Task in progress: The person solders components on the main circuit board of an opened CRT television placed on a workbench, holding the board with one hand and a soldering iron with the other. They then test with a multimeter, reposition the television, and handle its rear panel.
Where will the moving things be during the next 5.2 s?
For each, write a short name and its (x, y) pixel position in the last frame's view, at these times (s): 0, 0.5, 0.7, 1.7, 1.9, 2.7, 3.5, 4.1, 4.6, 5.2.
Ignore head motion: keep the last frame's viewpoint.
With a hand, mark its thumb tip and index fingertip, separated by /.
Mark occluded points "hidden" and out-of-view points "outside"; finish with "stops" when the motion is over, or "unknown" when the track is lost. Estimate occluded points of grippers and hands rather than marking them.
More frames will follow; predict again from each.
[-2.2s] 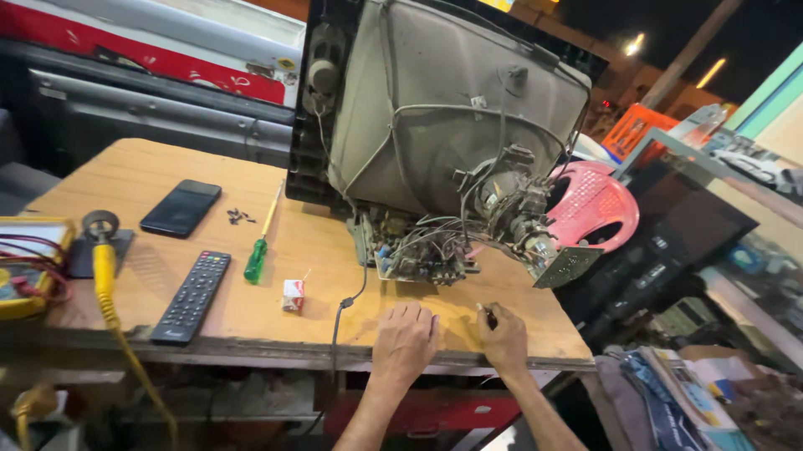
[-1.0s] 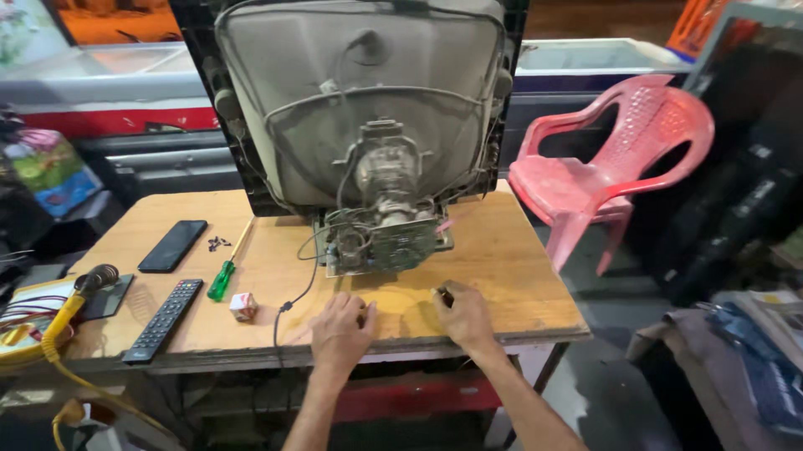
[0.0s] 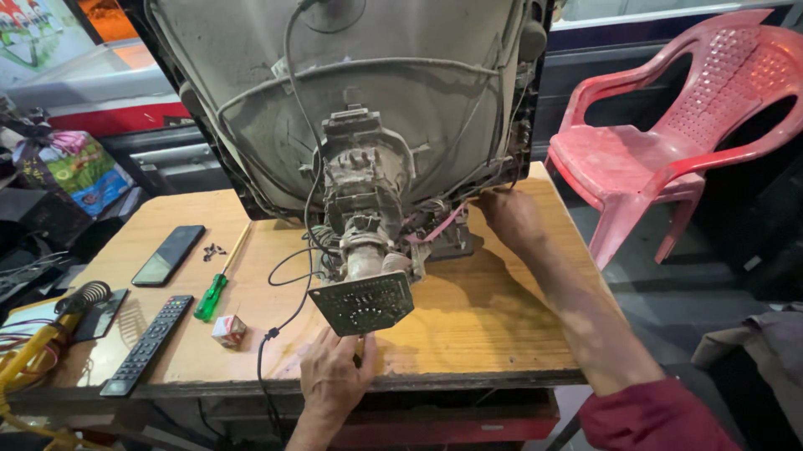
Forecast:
left hand: (370, 334)/(363, 335) (370, 335)/(362, 335) (369, 333)/(362, 334) (367, 327)/(356, 338) (363, 328)/(353, 338) (241, 313)/(227, 289) (232, 312)/(216, 311) (46, 163)/(54, 169) unknown
right hand: (483, 202)/(480, 200) (481, 196)/(466, 190) (479, 194)/(462, 191) (506, 250)/(504, 241) (569, 264)/(559, 260) (556, 272)/(552, 267) (558, 273)/(551, 266) (593, 174)/(593, 185) outside outside

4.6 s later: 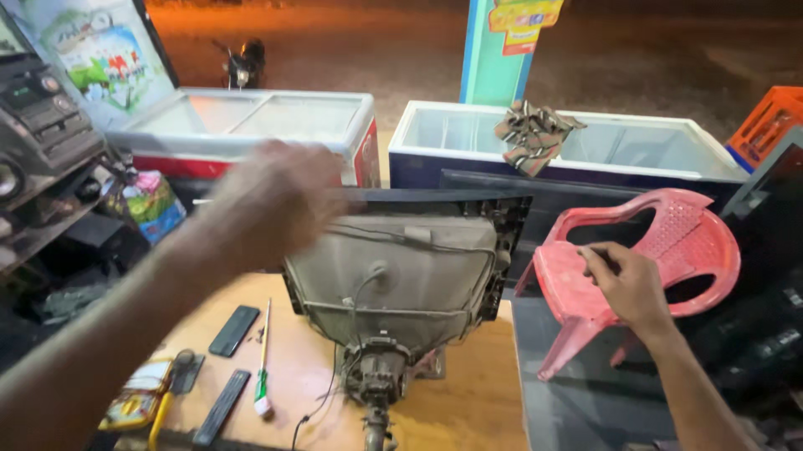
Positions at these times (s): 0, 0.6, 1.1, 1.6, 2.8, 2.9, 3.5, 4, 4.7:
left hand: (340, 203)/(325, 206) (564, 226)/(542, 198) (553, 206)/(530, 184) (527, 198)/(501, 184) (456, 202)/(450, 197) (457, 204)/(451, 198) (457, 204)/(450, 198) (509, 223)/(500, 220) (681, 305)/(667, 310)
right hand: (588, 258)/(587, 256) (591, 221)/(585, 221) (550, 197)/(540, 194) (482, 196)/(474, 201) (407, 259)/(392, 258) (407, 258)/(391, 257) (418, 269)/(411, 272) (472, 309)/(470, 312) outside

